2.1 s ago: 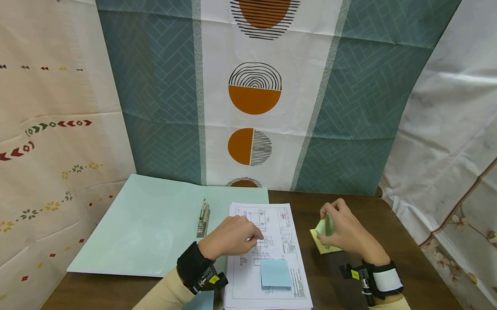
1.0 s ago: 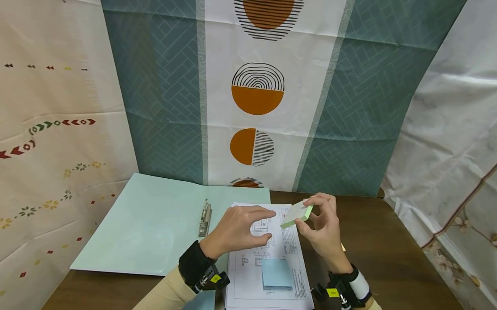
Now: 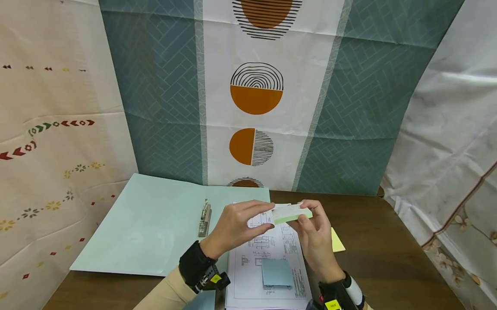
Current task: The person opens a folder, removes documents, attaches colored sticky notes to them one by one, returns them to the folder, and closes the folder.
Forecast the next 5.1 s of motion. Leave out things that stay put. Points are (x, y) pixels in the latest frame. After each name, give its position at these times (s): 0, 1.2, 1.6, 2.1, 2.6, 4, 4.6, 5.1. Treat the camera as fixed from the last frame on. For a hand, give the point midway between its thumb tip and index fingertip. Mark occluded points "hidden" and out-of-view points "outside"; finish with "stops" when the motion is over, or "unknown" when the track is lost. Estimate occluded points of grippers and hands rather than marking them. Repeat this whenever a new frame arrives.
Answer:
green sticky note pad: (291, 214) (281, 220) (279, 219) (270, 225) (273, 226) (268, 221) (280, 217) (271, 218)
left hand: (271, 218) (268, 219) (266, 219) (259, 227) (260, 227) (256, 225) (259, 218) (261, 223)
right hand: (294, 212) (285, 217) (284, 217) (286, 206) (279, 220) (283, 210) (288, 213) (280, 218)

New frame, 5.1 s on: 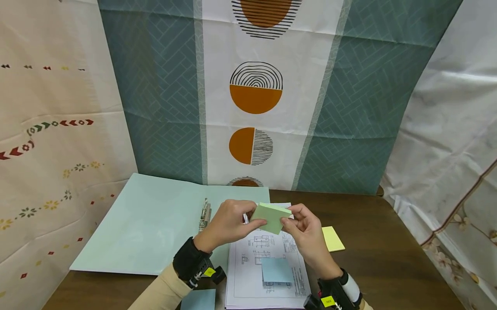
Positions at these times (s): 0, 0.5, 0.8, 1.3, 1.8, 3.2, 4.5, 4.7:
green sticky note pad: (271, 217) (268, 216) (266, 230) (280, 216) (271, 217) (276, 216) stops
right hand: (280, 217) (280, 214) (272, 224) (288, 212) stops

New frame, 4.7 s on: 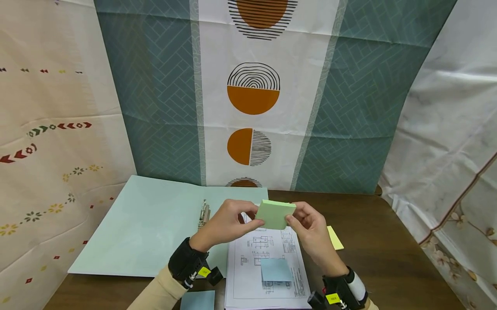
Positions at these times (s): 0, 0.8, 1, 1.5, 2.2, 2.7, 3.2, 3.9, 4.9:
green sticky note pad: (274, 214) (270, 220) (270, 220) (269, 222) (253, 203) (267, 218) (272, 222) (276, 223) (258, 204)
left hand: (262, 222) (264, 227) (265, 226) (268, 228) (253, 213) (266, 229) (267, 238) (268, 234) (247, 209)
right hand: (283, 214) (278, 219) (277, 219) (276, 220) (287, 206) (271, 218) (270, 224) (281, 216) (289, 208)

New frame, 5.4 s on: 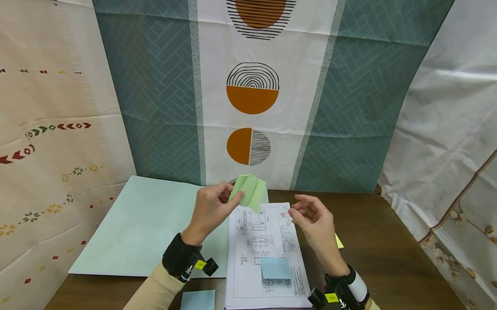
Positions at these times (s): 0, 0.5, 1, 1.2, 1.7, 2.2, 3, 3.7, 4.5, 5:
green sticky note pad: (248, 191) (266, 207) (277, 217) (276, 222) (268, 219) (265, 221) (258, 214) (241, 197) (221, 213) (217, 235)
single green sticky note: hidden (277, 212) (290, 223) (290, 222) (288, 220) (288, 220) (290, 216) (298, 213) stops
left hand: (237, 197) (257, 214) (272, 230) (274, 234) (265, 228) (260, 225) (250, 217) (233, 198) (216, 209) (214, 232)
right hand: (290, 205) (281, 211) (281, 221) (280, 223) (279, 221) (279, 220) (288, 214) (296, 210) stops

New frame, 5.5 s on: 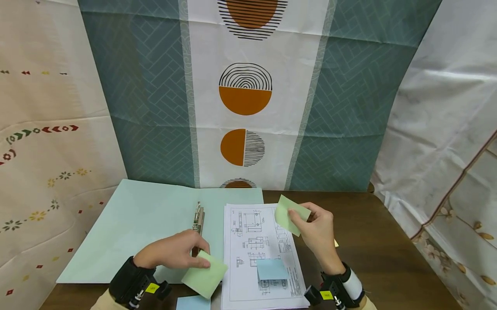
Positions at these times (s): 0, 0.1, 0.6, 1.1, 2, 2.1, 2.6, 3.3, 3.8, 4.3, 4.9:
green sticky note pad: (205, 274) (203, 280) (193, 296) (192, 299) (194, 302) stops
single green sticky note: (291, 214) (291, 214) (291, 215) (292, 215) (290, 215) (290, 215) (282, 222) (273, 235) (268, 224) (268, 234) (265, 232)
left hand: (205, 269) (203, 274) (195, 291) (193, 289) (221, 220) (226, 217) (247, 212) (258, 225) (248, 217) (248, 222) (246, 212)
right hand: (289, 212) (289, 212) (289, 212) (289, 212) (288, 212) (287, 212) (280, 219) (269, 230) (278, 221) (274, 220) (277, 221)

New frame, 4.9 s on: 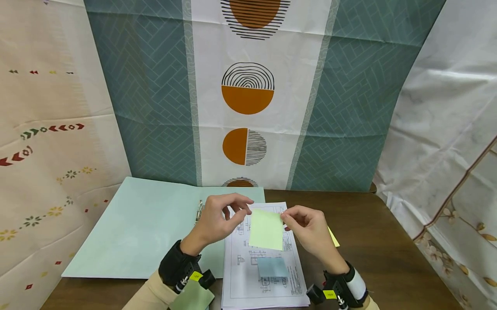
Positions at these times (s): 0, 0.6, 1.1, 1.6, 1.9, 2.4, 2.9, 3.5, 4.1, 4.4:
single green sticky note: (266, 230) (261, 230) (258, 231) (256, 239) (256, 242) (256, 243) (257, 243) (256, 243) stops
left hand: (247, 210) (246, 213) (241, 218) (242, 227) (241, 230) stops
right hand: (278, 220) (273, 221) (267, 223) (265, 231) (264, 233) (264, 234) (263, 235) (264, 234) (251, 239) (252, 246)

